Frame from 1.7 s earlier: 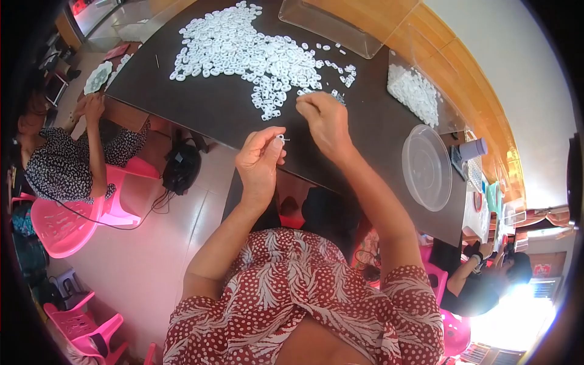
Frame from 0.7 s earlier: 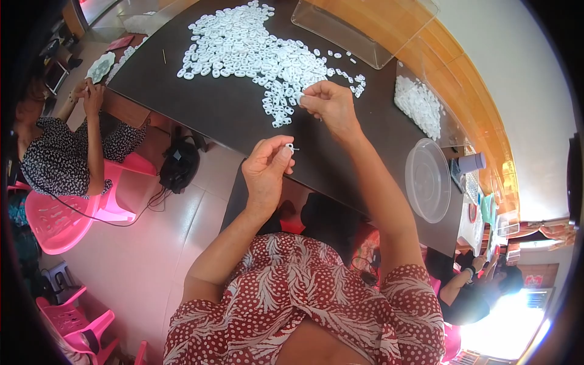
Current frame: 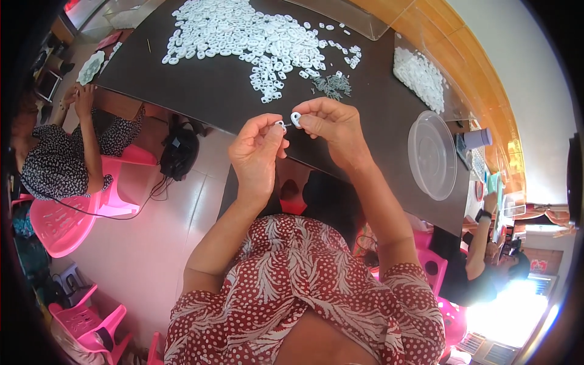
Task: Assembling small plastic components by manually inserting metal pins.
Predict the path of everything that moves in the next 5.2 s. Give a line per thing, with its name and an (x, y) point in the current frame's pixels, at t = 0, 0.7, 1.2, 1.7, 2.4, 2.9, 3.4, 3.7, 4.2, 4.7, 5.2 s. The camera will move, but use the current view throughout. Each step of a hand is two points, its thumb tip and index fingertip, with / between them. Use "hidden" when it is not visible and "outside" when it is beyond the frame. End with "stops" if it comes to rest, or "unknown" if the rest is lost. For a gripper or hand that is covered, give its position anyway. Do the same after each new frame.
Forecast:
small white plastic insert with metal pin: (281, 125) (284, 133) (288, 136) (291, 137) (291, 136) (297, 138) (295, 143) (295, 143) (289, 143) (288, 148) (288, 150)
white oval plastic shell: (296, 120) (293, 126) (291, 130) (293, 133) (296, 138) (302, 140) (300, 144) (300, 145) (294, 145) (293, 150) (291, 151)
left hand: (279, 127)/(279, 117) (281, 132)/(280, 128) (286, 134)/(285, 128) (289, 136)/(290, 125) (286, 135)/(289, 128) (293, 143)/(295, 129) (290, 148)/(291, 130) (291, 148)/(293, 131) (282, 148)/(285, 136) (281, 154)/(284, 141) (280, 153)/(282, 145)
right hand: (303, 119)/(298, 111) (299, 129)/(295, 118) (300, 132)/(295, 124) (301, 138)/(298, 130) (299, 148)/(300, 131) (304, 151)/(308, 134) (301, 154)/(308, 137) (301, 153)/(307, 138) (290, 152)/(301, 138) (289, 154)/(299, 141) (292, 151)/(297, 143)

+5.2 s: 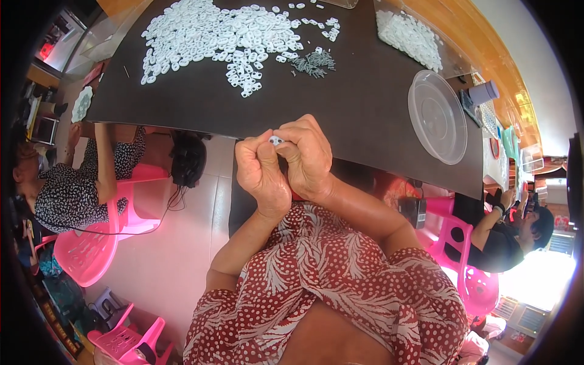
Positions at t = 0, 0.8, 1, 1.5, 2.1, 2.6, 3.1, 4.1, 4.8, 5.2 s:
small white plastic insert with metal pin: (274, 141) (437, 5) (436, 4) hidden hidden hidden hidden hidden hidden hidden
white oval plastic shell: (277, 141) (439, 6) (437, 5) hidden hidden hidden hidden hidden hidden hidden
left hand: (266, 146)/(269, 137) (286, 77)/(292, 68) (287, 77)/(294, 70) (286, 76)/(288, 73) (287, 68)/(286, 66) (290, 66)/(287, 70) (291, 64)/(287, 68) (271, 67)/(276, 61) (275, 63)/(275, 60) (273, 60)/(271, 57)
right hand: (279, 141)/(281, 132) (439, 4)/(441, 3) (436, 2)/(438, 1) (427, 8)/(426, 5) (299, 66)/(300, 71) (299, 71)/(301, 72) (301, 71)/(301, 71) (327, 80)/(326, 78) stops

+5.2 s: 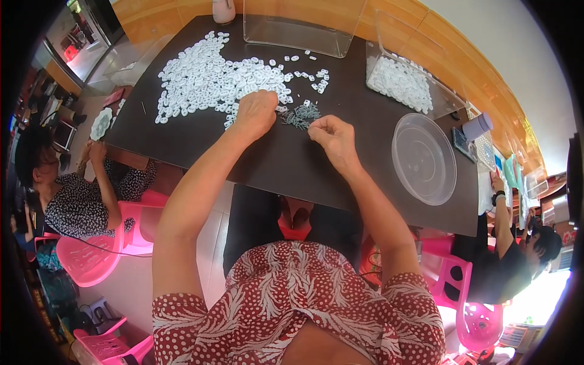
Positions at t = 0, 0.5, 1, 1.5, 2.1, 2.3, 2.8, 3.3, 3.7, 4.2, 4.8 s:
thin metal pin: hidden (294, 139) (280, 159) (275, 162) (272, 165) hidden hidden hidden hidden (277, 151) (281, 150)
small white plastic insert: hidden (276, 140) (272, 156) (267, 159) (264, 163) (264, 165) (261, 164) (264, 165) (268, 159) (270, 152) (274, 151)
left hand: (269, 110)/(266, 108) (274, 140)/(277, 138) (271, 156)/(275, 156) (266, 159)/(271, 159) (263, 163)/(268, 162) (264, 166)/(268, 164) (262, 165)/(266, 163) (265, 167)/(268, 160) (267, 160)/(271, 155) (268, 153)/(273, 146) (273, 152)/(276, 145)
right hand: (312, 130)/(312, 129) (299, 142)/(299, 140) (287, 162)/(287, 160) (282, 163)/(282, 163) (279, 168)/(278, 166) (277, 168)/(278, 168) (273, 166)/(273, 168) (274, 165)/(275, 166) (279, 159)/(279, 162) (305, 121)/(303, 122) (293, 93)/(296, 89)

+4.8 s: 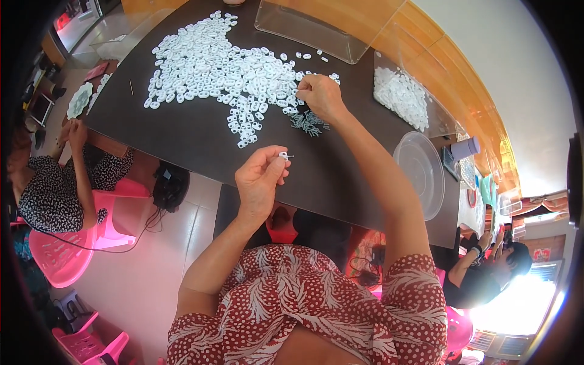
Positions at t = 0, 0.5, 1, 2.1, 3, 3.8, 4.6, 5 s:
thin metal pin: (290, 156) (287, 153) (281, 155) (283, 173) (280, 177) hidden hidden hidden
small white plastic insert: (283, 156) (279, 154) (273, 156) (275, 175) (273, 179) (274, 178) (278, 174) (283, 176)
white oval plastic shell: hidden (299, 113) (286, 168) (294, 175) (287, 172) (279, 175) (284, 178) (286, 180)
left hand: (282, 158)/(284, 149) (278, 156)/(281, 148) (271, 158)/(274, 148) (274, 178)/(276, 169) (274, 182)/(273, 171) (275, 181)/(275, 171) (275, 174)/(277, 166) (277, 176)/(280, 169)
right hand: (300, 93)/(304, 89) (304, 117)/(304, 106) (290, 171)/(287, 163) (296, 176)/(294, 168) (293, 171)/(289, 163) (288, 175)/(282, 171) (285, 189)/(283, 173) (287, 190)/(290, 173)

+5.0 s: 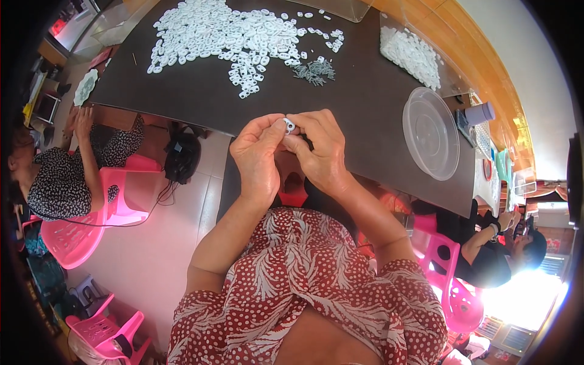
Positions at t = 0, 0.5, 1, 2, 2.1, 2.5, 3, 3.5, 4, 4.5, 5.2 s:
small white plastic insert: (286, 122) (284, 126) (280, 128) (278, 136) (280, 136) (295, 128) (431, 28) hidden hidden hidden hidden
white oval plastic shell: (289, 126) (289, 129) (284, 131) (283, 137) (283, 138) (300, 129) (433, 29) hidden hidden hidden hidden
small white plastic insert: hidden hidden hidden hidden hidden hidden hidden hidden hidden (310, 60) (290, 93)
left hand: (279, 122)/(282, 115) (279, 130)/(282, 113) (272, 130)/(277, 120) (269, 137)/(275, 132) (270, 136)/(276, 132) (286, 131)/(292, 118) (289, 113)/(290, 101) (288, 116)/(291, 106) (290, 116)/(294, 108) (293, 116)/(295, 108) (287, 99)/(288, 94)
right hand: (290, 137)/(292, 118) (291, 139)/(294, 121) (286, 139)/(288, 119) (281, 143)/(288, 130) (282, 142)/(288, 129) (303, 134)/(307, 123) (434, 31)/(436, 30) (356, 46)/(354, 40) (321, 62)/(324, 59) (313, 58)/(319, 58) (298, 92)/(298, 87)

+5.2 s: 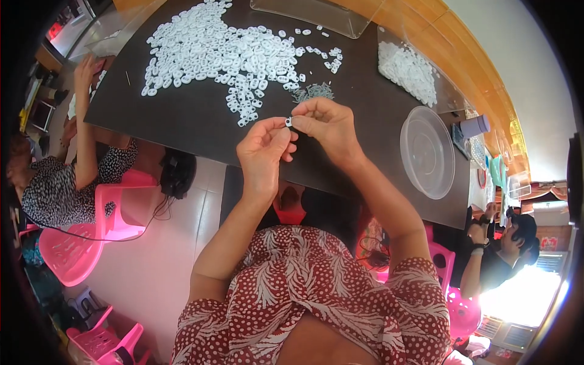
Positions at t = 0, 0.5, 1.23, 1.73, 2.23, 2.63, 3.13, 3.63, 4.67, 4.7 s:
small white plastic insert: (288, 121) (284, 132) (286, 136) (285, 138) (286, 138) (285, 141) (286, 149) (288, 157) (280, 158) (280, 158)
left hand: (286, 129)/(286, 122) (277, 130)/(279, 131) (281, 135)/(283, 134) (283, 137)/(283, 135) (284, 137)/(284, 135) (283, 137)/(285, 136) (285, 149)/(288, 144) (288, 159)/(291, 153) (282, 160)/(285, 158) (281, 160)/(284, 157)
right hand: (296, 121)/(296, 115) (289, 137)/(288, 132) (326, 118)/(324, 111) (318, 115)/(316, 109) (309, 116)/(311, 114) (308, 127)/(312, 126) (302, 154)/(301, 144) (300, 161)/(300, 151) (292, 156)/(292, 154) (291, 156)/(291, 154)

